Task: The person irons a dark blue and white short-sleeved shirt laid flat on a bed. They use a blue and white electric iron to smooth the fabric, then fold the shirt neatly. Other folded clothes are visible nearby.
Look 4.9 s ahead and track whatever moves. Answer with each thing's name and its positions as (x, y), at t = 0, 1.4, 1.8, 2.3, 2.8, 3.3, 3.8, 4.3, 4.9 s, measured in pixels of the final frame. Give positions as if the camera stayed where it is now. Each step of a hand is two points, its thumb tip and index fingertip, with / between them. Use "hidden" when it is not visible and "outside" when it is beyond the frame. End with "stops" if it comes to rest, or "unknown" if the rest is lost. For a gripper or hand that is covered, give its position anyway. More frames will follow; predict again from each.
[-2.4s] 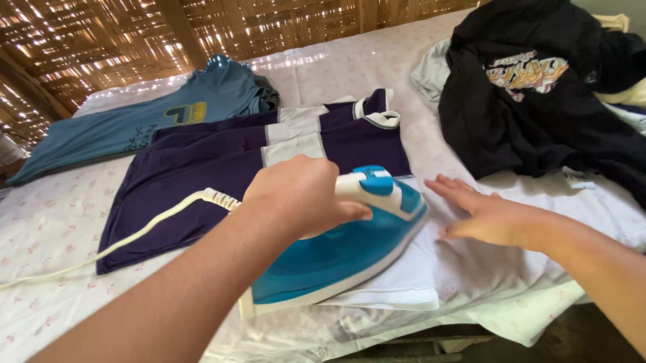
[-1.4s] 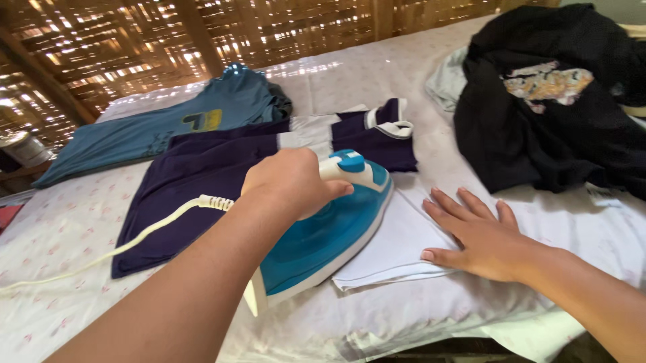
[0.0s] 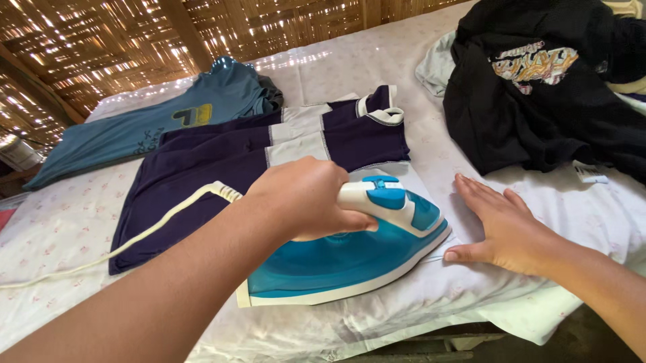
blue and white electric iron: (341, 244) (187, 182) (138, 204) (117, 234) (128, 226) stops
dark blue and white short-sleeved shirt: (275, 171) (275, 171) (275, 171) (275, 171) (275, 171) (275, 171) (269, 180) (267, 187) (261, 187)
left hand: (371, 236)/(338, 209) (186, 183)/(181, 189) (157, 228)/(153, 224) (153, 257)/(141, 256) (183, 306)/(162, 315) (361, 241)/(362, 225) (350, 274)/(347, 272) (352, 258)/(343, 250) (367, 227)/(347, 192)
right hand: (448, 260)/(460, 174) (393, 211)/(392, 179) (363, 237)/(357, 199) (365, 237)/(360, 200) (403, 206)/(402, 180) (417, 207)/(403, 195) (429, 195)/(428, 192) (414, 199)/(396, 188) (397, 197)/(380, 178)

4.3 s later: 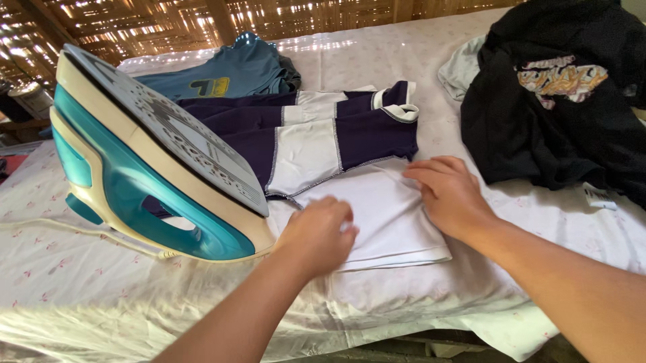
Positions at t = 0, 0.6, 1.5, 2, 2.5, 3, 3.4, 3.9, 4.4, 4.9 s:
dark blue and white short-sleeved shirt: (279, 159) (273, 157) (280, 151) (281, 149) (274, 151) (276, 146) (278, 151) (275, 149) (277, 152) (274, 157)
left hand: (354, 232)/(345, 225) (373, 206)/(358, 171) (389, 235)/(355, 177) (356, 277)/(343, 254) (324, 263)/(321, 261) (322, 268)/(318, 263) (338, 268)/(331, 244) (364, 214)/(336, 180) (376, 219)/(346, 165) (360, 207)/(337, 169)
right hand: (422, 187)/(407, 173) (406, 183)/(391, 163) (422, 228)/(408, 185) (434, 269)/(445, 237) (422, 272)/(419, 254) (462, 261)/(450, 259) (434, 243)/(434, 226) (417, 170)/(410, 162) (389, 192)/(388, 156) (374, 188)/(369, 164)

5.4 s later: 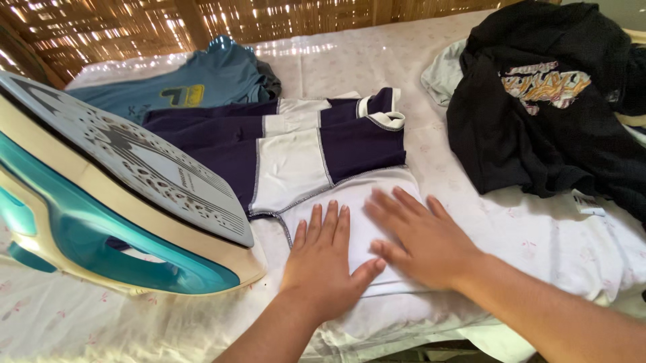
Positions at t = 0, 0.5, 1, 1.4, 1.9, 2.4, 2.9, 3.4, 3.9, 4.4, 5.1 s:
blue and white electric iron: (111, 202) (111, 202) (111, 202) (111, 202) (194, 176) (301, 221) (336, 206) (349, 207) (352, 213) (331, 207) (331, 217)
left hand: (380, 262)/(341, 206) (355, 288)/(356, 244) (271, 302)/(273, 291) (142, 277)/(129, 292) (164, 209)/(128, 198) (325, 189)/(316, 170) (364, 172)/(343, 152) (379, 174)/(358, 154) (388, 176)/(365, 162) (362, 166)/(335, 164) (368, 182)/(345, 172)
right hand: (380, 240)/(377, 195) (392, 281)/(375, 225) (370, 262)/(368, 211) (327, 271)/(320, 222) (361, 279)/(356, 226) (431, 262)/(420, 226) (434, 282)/(428, 236) (448, 273)/(452, 246) (465, 243)/(473, 230) (444, 254)/(448, 209) (435, 263)/(456, 191)

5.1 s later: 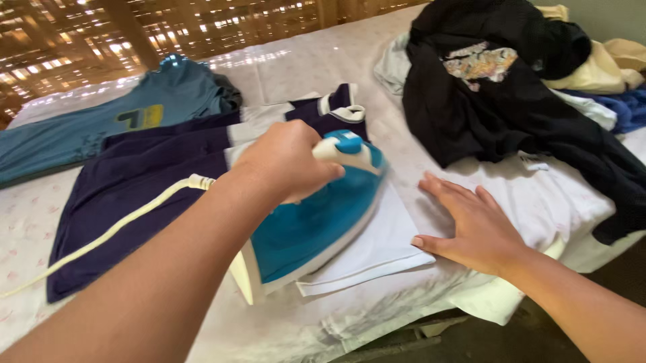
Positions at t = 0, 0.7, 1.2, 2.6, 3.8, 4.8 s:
blue and white electric iron: (308, 214) (315, 253) (316, 255) (312, 206) (268, 226) (305, 197)
left hand: (337, 175)/(315, 170) (354, 224)/(331, 208) (351, 237)/(320, 215) (342, 162)/(307, 155) (297, 177)/(260, 175) (338, 156)/(304, 150)
right hand: (412, 241)/(421, 172) (418, 263)/(430, 165) (451, 215)/(435, 160) (413, 247)/(397, 204) stops

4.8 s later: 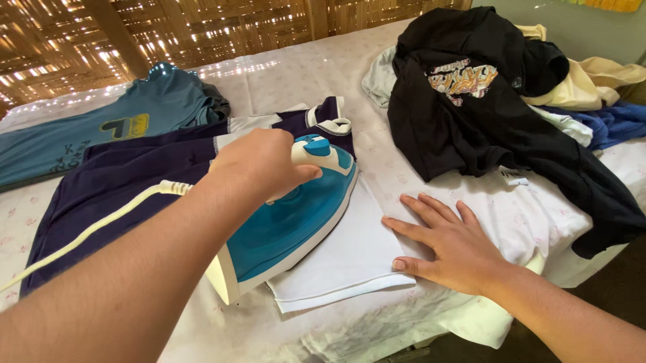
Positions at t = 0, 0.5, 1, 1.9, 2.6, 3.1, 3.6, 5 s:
blue and white electric iron: (288, 217) (301, 228) (301, 244) (314, 301) (325, 304) (268, 266) (282, 252) (299, 236)
left hand: (320, 177)/(286, 169) (333, 184)/(296, 177) (340, 205)/(304, 191) (352, 278)/(319, 244) (368, 287)/(331, 251) (308, 237)/(275, 211) (314, 221)/(281, 201) (334, 200)/(300, 186)
right hand: (394, 270)/(383, 219) (395, 272)/(387, 221) (395, 275)/(404, 196) (428, 267)/(437, 171) (441, 313)/(416, 205) (405, 308)/(388, 231) (389, 262)/(378, 217) (383, 265)/(374, 220)

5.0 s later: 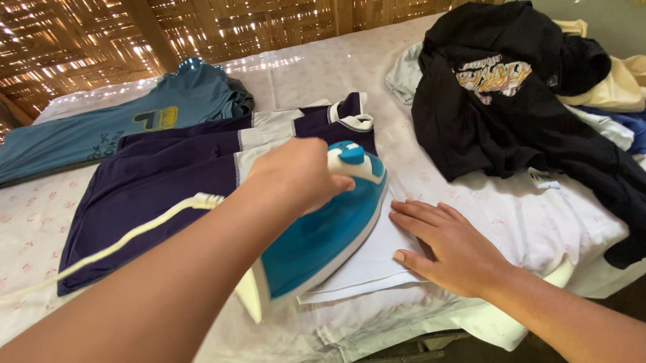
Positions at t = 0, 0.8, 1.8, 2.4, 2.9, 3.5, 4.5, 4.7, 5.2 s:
blue and white electric iron: (315, 224) (307, 223) (286, 263) (232, 260) outside outside outside outside outside
dark blue and white short-sleeved shirt: (239, 176) (239, 176) (239, 176) (239, 176) (239, 176) (239, 176) (239, 176) (239, 176) (230, 187)
left hand: (351, 189)/(317, 175) (339, 184)/(303, 177) (313, 226)/(280, 211) (247, 241)/(220, 216) outside outside outside outside (87, 273)/(94, 258)
right hand: (397, 256)/(390, 211) (391, 254)/(388, 212) (361, 252)/(373, 196) (363, 236)/(368, 201) (219, 237)/(227, 197) (97, 272)/(108, 232) (113, 277)/(120, 236) (163, 261)/(167, 227) (345, 211)/(338, 178)

